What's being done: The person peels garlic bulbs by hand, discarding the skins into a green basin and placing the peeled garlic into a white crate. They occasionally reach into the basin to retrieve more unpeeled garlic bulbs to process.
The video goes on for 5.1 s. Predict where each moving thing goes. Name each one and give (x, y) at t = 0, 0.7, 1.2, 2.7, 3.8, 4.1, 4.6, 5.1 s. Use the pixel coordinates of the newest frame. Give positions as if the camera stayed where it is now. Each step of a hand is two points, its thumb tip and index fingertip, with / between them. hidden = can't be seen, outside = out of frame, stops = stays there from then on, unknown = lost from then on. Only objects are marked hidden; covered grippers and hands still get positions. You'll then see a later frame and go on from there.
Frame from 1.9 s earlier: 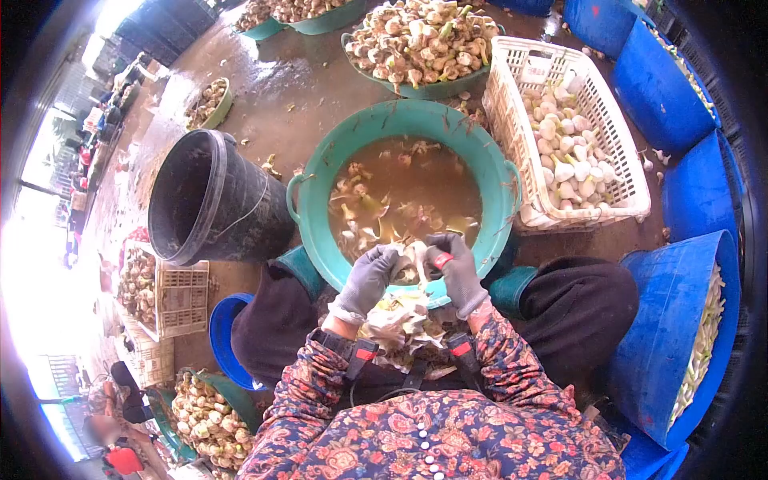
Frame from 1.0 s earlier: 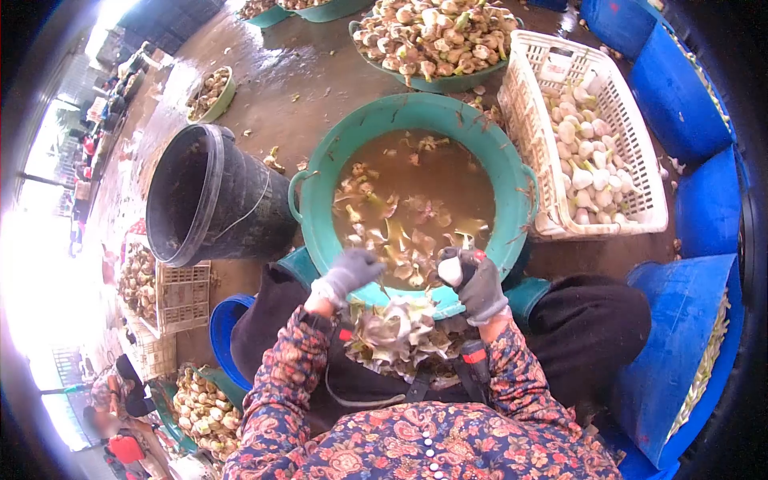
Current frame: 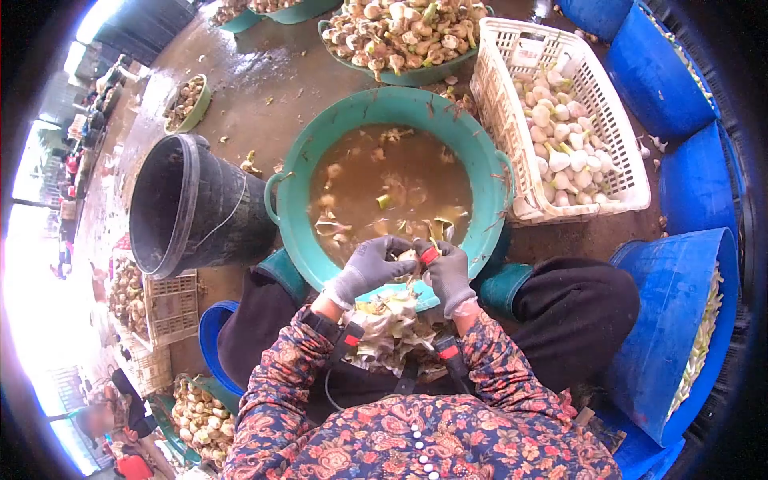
small garlic bulb: (428, 278) (423, 296) (428, 296) hidden (425, 286) (422, 286) stops
small garlic bulb: (408, 258) (403, 262) (400, 272) (391, 277) (406, 257) (405, 257) (402, 259) (407, 253)
left hand: (414, 268)/(408, 253) (411, 272)/(402, 251) (397, 270)/(397, 261) (385, 272)/(386, 269) (403, 264)/(393, 257) (397, 265)/(393, 260) (392, 265)/(393, 267) (387, 263)/(392, 261)
right hand: (417, 242)/(416, 252) (412, 275)/(405, 258) (407, 264)/(406, 272) (401, 276)/(393, 265) (413, 286)/(404, 264) (411, 281)/(404, 260) (405, 284)/(402, 272) (409, 265)/(410, 259)

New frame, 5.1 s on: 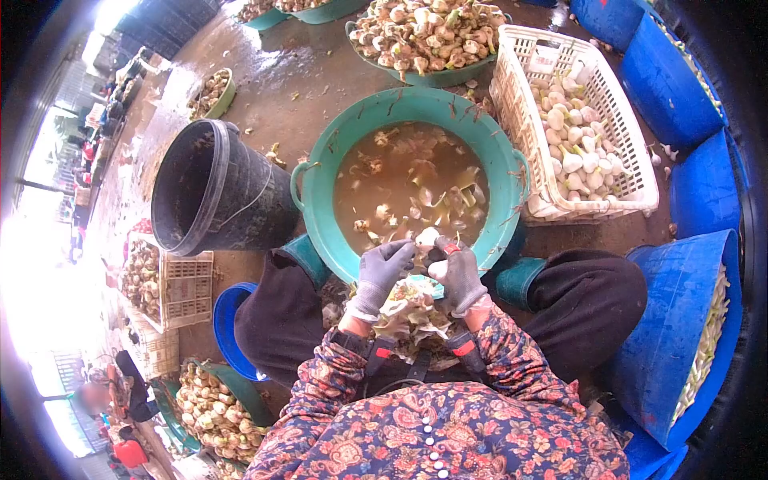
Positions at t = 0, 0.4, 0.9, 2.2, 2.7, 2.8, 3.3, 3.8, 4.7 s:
garlic bulb: hidden hidden hidden (426, 254) (426, 251) (435, 255) (403, 250) (439, 252) (447, 239)
left hand: (409, 246)/(413, 245) (413, 247)/(408, 254) (359, 242)/(350, 246) (439, 271)/(426, 234) (435, 267)/(416, 233) (430, 260)/(416, 229) (386, 246)/(400, 241) (373, 307)/(381, 303) (366, 259)/(357, 243)
right hand: (430, 249)/(431, 244) (431, 247)/(433, 249) (448, 236)/(432, 242) (439, 239)/(445, 252) (450, 230)/(431, 256) (449, 229)/(431, 260) (415, 272)/(413, 241) (459, 226)/(453, 247) (469, 223)/(453, 238)

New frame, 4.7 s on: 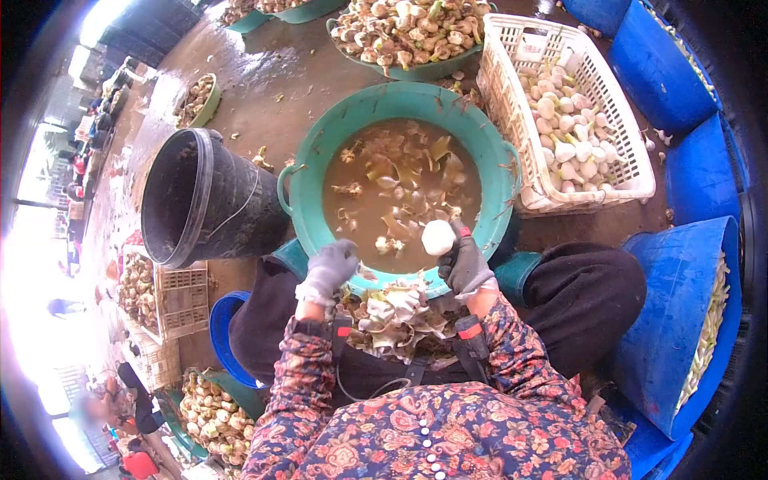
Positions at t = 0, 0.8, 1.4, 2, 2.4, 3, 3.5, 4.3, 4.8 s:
garlic bulb: hidden (416, 241) (420, 251) (408, 253) (397, 254) (426, 244) (445, 223) hidden hidden
left hand: (357, 261)/(347, 246) (431, 255)/(417, 230) (432, 271)/(416, 239) (391, 249)/(402, 250) (375, 247)/(390, 245) (406, 277)/(391, 272) (389, 260)/(383, 259) (428, 247)/(417, 220) (423, 262)/(409, 234)
right hand: (459, 220)/(444, 236) (426, 228)/(436, 244) (439, 237)/(413, 254) (418, 261)/(412, 242) (408, 261)/(410, 250) (439, 228)/(424, 237) (469, 211)/(451, 209) (425, 226)/(435, 231) (433, 230)/(423, 240)

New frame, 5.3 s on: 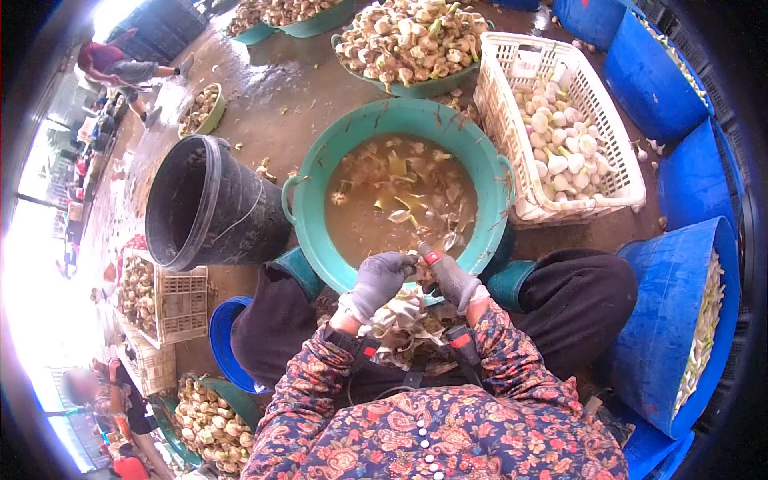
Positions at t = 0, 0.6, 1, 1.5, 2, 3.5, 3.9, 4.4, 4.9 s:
garlic bulb: (416, 266) (402, 262) (417, 262) (440, 243) (456, 217) hidden hidden hidden hidden
garlic bulb: hidden hidden hidden hidden hidden (418, 260) (429, 272) (408, 269) (422, 267)
left hand: (414, 272)/(415, 259) (391, 257)/(401, 261) (388, 273)/(391, 271) (384, 281)/(389, 289) (404, 225)/(399, 224) (411, 274)/(412, 257) (425, 277)/(423, 257) (394, 253)/(406, 255) (397, 278)/(398, 268)
right hand: (422, 241)/(411, 263) (413, 282)/(404, 263) (429, 246)/(421, 255) (445, 235)/(445, 242) (481, 211)/(466, 211) (420, 253)/(420, 269) (434, 256)/(425, 251) (421, 269)/(410, 253) (431, 264)/(429, 259)

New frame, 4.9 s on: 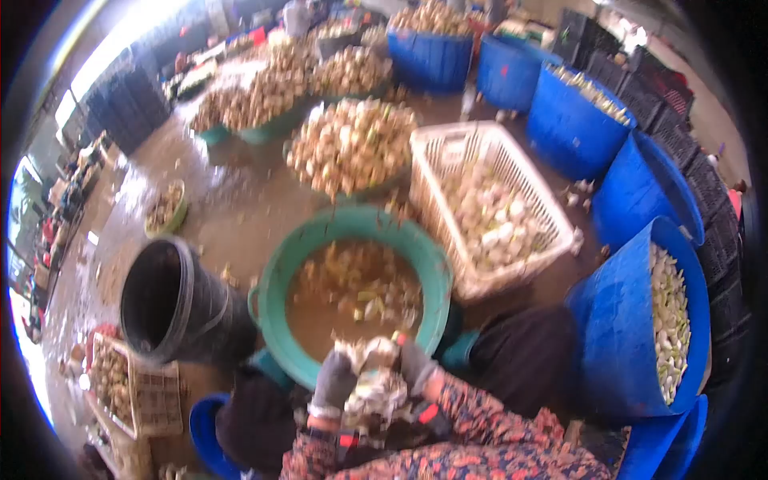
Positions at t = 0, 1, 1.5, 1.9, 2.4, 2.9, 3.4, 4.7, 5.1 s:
garlic bulb: (379, 353) (391, 333) (491, 200) hidden hidden hidden hidden hidden hidden
garlic bulb: hidden hidden hidden hidden (380, 334) (374, 338) (379, 351) (385, 342) (387, 340)
left hand: (359, 364)/(359, 355) (362, 362)/(355, 366) (331, 282)/(315, 280) (341, 266)/(330, 270) (385, 345)/(381, 324) (385, 351)/(366, 331) (370, 349)/(369, 341) (375, 367)/(364, 341) (373, 361)/(373, 359)
right hand: (388, 349)/(385, 346) (404, 327)/(392, 331) (453, 277)/(423, 282) (406, 303)/(395, 315) (388, 323)/(391, 334) (390, 327)/(374, 333) (383, 331)/(381, 349) (394, 323)/(387, 336) (390, 335)/(386, 345)

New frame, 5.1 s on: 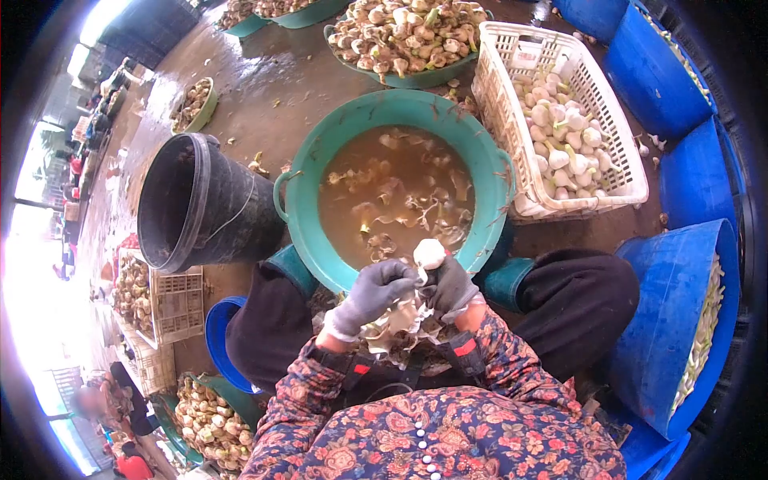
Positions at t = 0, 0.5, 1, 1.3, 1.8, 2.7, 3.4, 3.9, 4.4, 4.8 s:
garlic bulb: (428, 253) (434, 259) (429, 263) (428, 272) (427, 292) hidden (437, 274) (433, 276) (425, 275) (465, 247)
garlic bulb: hidden hidden (382, 213) (411, 250) (409, 258) (392, 257) (430, 244) (431, 247) (427, 248) (473, 218)
left hand: (409, 280)/(409, 277) (351, 200)/(334, 195) (384, 214)/(383, 207) (420, 263)/(419, 242) (415, 266)/(409, 248) (374, 248)/(388, 249) (377, 295)/(362, 279) (422, 279)/(417, 269) (417, 281)/(410, 268) (403, 278)/(391, 265)
right hand: (433, 247)/(427, 259) (442, 239)/(429, 238) (427, 233)/(423, 243) (424, 238)/(422, 247) (421, 268)/(409, 259) (404, 275)/(399, 247) (446, 243)/(427, 245) (418, 277)/(422, 254) (420, 269)/(417, 252) (488, 220)/(466, 215)

